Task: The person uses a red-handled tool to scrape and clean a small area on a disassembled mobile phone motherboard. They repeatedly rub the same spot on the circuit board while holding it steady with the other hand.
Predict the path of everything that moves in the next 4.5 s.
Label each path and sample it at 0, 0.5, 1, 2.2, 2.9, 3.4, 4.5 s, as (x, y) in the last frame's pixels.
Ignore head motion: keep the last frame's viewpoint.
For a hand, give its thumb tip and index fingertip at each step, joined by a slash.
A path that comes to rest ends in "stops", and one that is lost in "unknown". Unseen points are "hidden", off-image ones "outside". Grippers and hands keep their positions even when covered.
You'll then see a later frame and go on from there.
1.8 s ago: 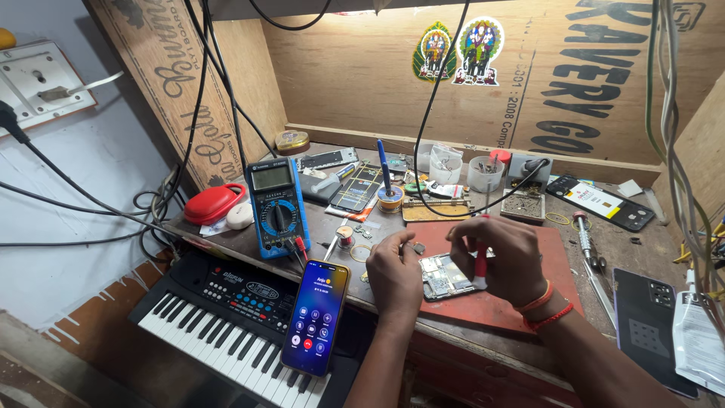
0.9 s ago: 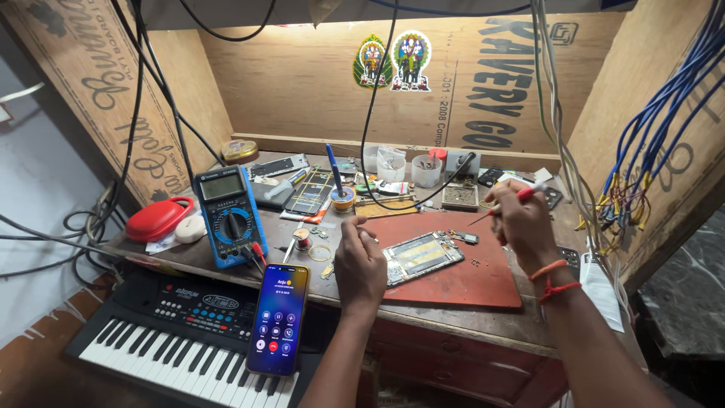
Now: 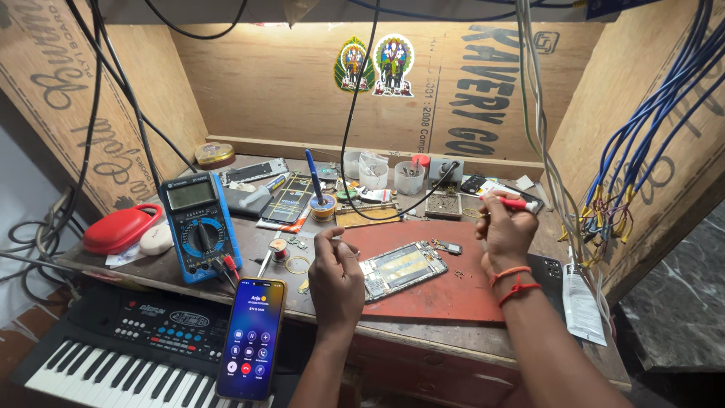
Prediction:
red-handled screwdriver: (506, 202) (462, 204) (451, 202) (447, 206) (445, 205) (445, 203) (441, 212)
left hand: (340, 244)/(341, 232) (339, 245)/(344, 233) (342, 245)/(347, 237) (345, 246)/(347, 236) (342, 245)/(345, 234) (343, 245)/(346, 234) (388, 303)/(346, 258)
right hand: (487, 193)/(491, 194) (452, 190)/(456, 216) (439, 195)/(444, 215) (432, 201)/(440, 223) (431, 198)/(440, 217) (433, 197)/(440, 217) (430, 212)/(447, 240)

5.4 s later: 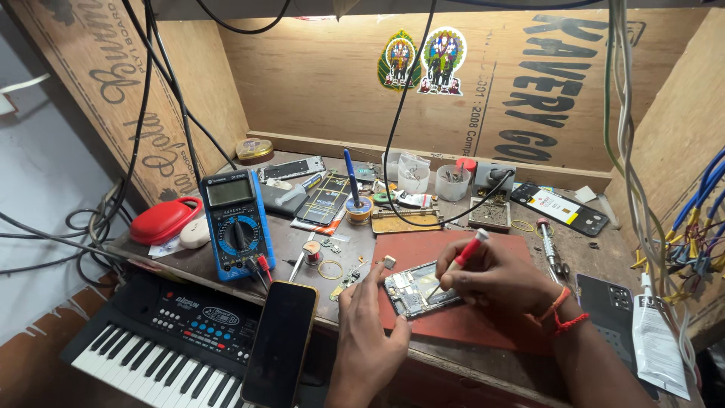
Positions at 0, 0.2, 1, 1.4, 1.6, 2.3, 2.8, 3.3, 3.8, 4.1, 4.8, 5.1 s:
red-handled screwdriver: (460, 261) (461, 259) (458, 264) (457, 268) (456, 269) (457, 259) (460, 258) (460, 257) (460, 254) (467, 240) (459, 258) (458, 258)
left hand: (400, 322)/(377, 261) (398, 318)/(378, 264) (396, 317)/(376, 263) (394, 314)/(370, 263) (393, 313)/(370, 262) outside/(470, 372) outside outside outside/(464, 397) (409, 292)/(394, 284) (425, 304)/(404, 294) (427, 305)/(404, 293)
right hand: (445, 279)/(443, 280) (445, 278)/(450, 280) (441, 282)/(442, 281) (439, 289)/(437, 285) (440, 287)/(437, 284) (441, 280)/(441, 275) (444, 276)/(444, 272) (445, 275)/(444, 271) (442, 270)/(444, 268) (445, 251)/(449, 254) (440, 272)/(444, 269) (440, 273)/(444, 270)

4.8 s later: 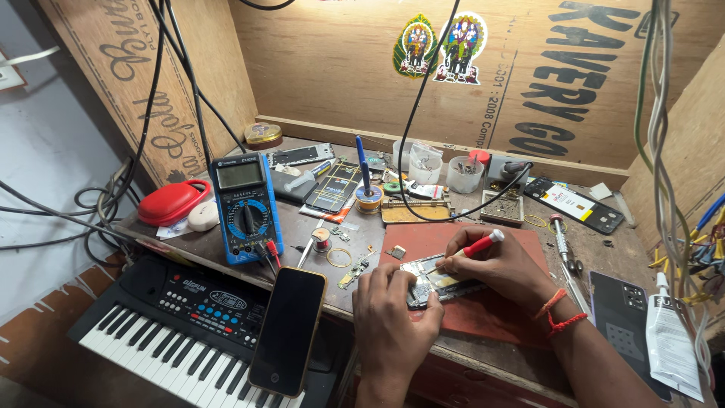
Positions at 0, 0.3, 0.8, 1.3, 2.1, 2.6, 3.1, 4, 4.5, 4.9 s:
red-handled screwdriver: (468, 252) (467, 252) (469, 253) (464, 258) (484, 244) (466, 254) (461, 260) (466, 255) (469, 254) (476, 254)
left hand: (433, 296)/(411, 285) (434, 297)/(412, 284) (435, 300)/(394, 253) (430, 303)/(393, 253) (432, 303)/(398, 254) (431, 303)/(400, 269) (432, 303)/(400, 269) (433, 302)/(401, 269) (431, 303)/(405, 275) (432, 304)/(399, 264)
right hand: (448, 264)/(453, 262) (449, 266)/(452, 263) (453, 264)/(457, 261) (451, 263)/(446, 266) (469, 247)/(462, 250) (453, 260)/(449, 259) (447, 265)/(442, 265) (453, 259)/(451, 259) (456, 257)/(452, 259) (458, 257)/(457, 259)

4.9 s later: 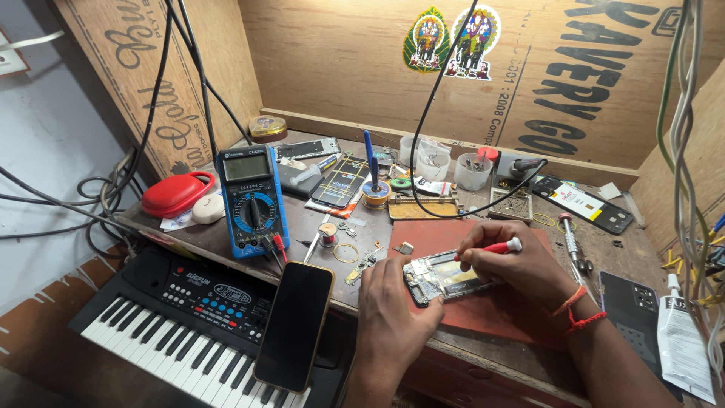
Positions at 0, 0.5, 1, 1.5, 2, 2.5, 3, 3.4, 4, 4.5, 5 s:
red-handled screwdriver: (483, 252) (468, 267) (467, 252) (467, 247) (466, 252) (465, 248) (480, 237) (468, 248) (466, 253) (465, 250) (471, 248)
right hand: (465, 255)/(463, 256) (461, 278)/(468, 271) (456, 257)/(450, 253) (455, 252)/(450, 253) (457, 260)/(448, 255) (454, 254)/(445, 252) (464, 237)/(459, 243) (454, 254)/(451, 252) (454, 258)/(450, 255) (453, 258)/(450, 253) (455, 252)/(448, 250)

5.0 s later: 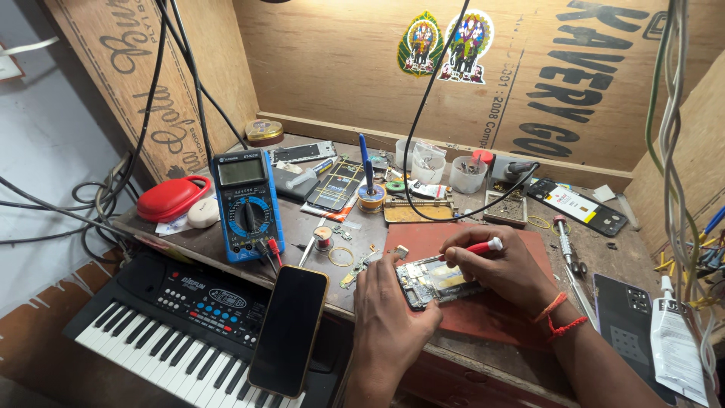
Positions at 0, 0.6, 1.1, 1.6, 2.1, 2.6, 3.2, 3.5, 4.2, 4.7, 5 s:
red-handled screwdriver: (467, 250) (454, 251) (460, 241) (529, 212) (511, 217) (509, 218) (506, 220) (515, 216) (514, 215) (515, 216) (520, 218)
left hand: (434, 304)/(394, 254) (429, 297)/(392, 253) (437, 301)/(393, 251) (446, 295)/(393, 247) (448, 300)/(398, 250) (449, 300)/(402, 256) (449, 300)/(407, 261) stops
right hand: (450, 255)/(444, 253) (443, 264)/(434, 260) (446, 252)/(440, 248) (514, 209)/(516, 238) (497, 220)/(506, 245) (495, 224)/(506, 244) (491, 226)/(502, 244) (497, 215)/(510, 234) (496, 216)/(505, 235) (497, 215)/(504, 233) (498, 220)/(516, 226)

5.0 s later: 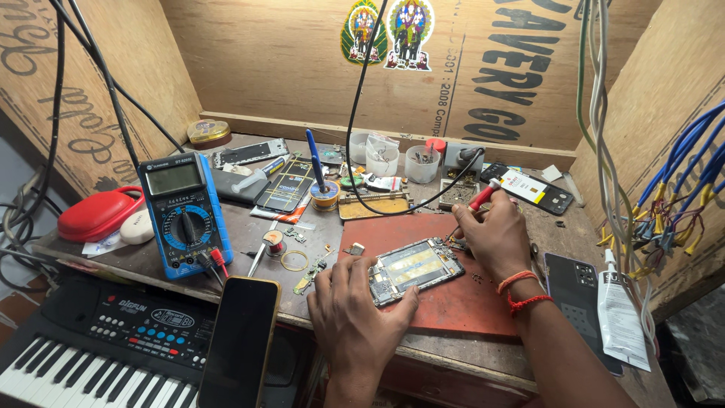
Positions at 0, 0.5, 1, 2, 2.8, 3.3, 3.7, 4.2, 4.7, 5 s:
red-handled screwdriver: (476, 204) (479, 208) (485, 201) (435, 243) (415, 260) stops
left hand: (412, 294)/(369, 259) (411, 294)/(368, 259) (411, 294)/(368, 259) (408, 296)/(349, 240) stops
right hand: (455, 207)/(473, 212) (459, 209)/(477, 209) (467, 201)/(481, 202) (414, 246)/(406, 248) (402, 272)/(389, 262) (402, 268)/(391, 262) (402, 268)/(392, 263) (405, 268)/(393, 263) (403, 271)/(402, 261) (408, 267)/(407, 259)

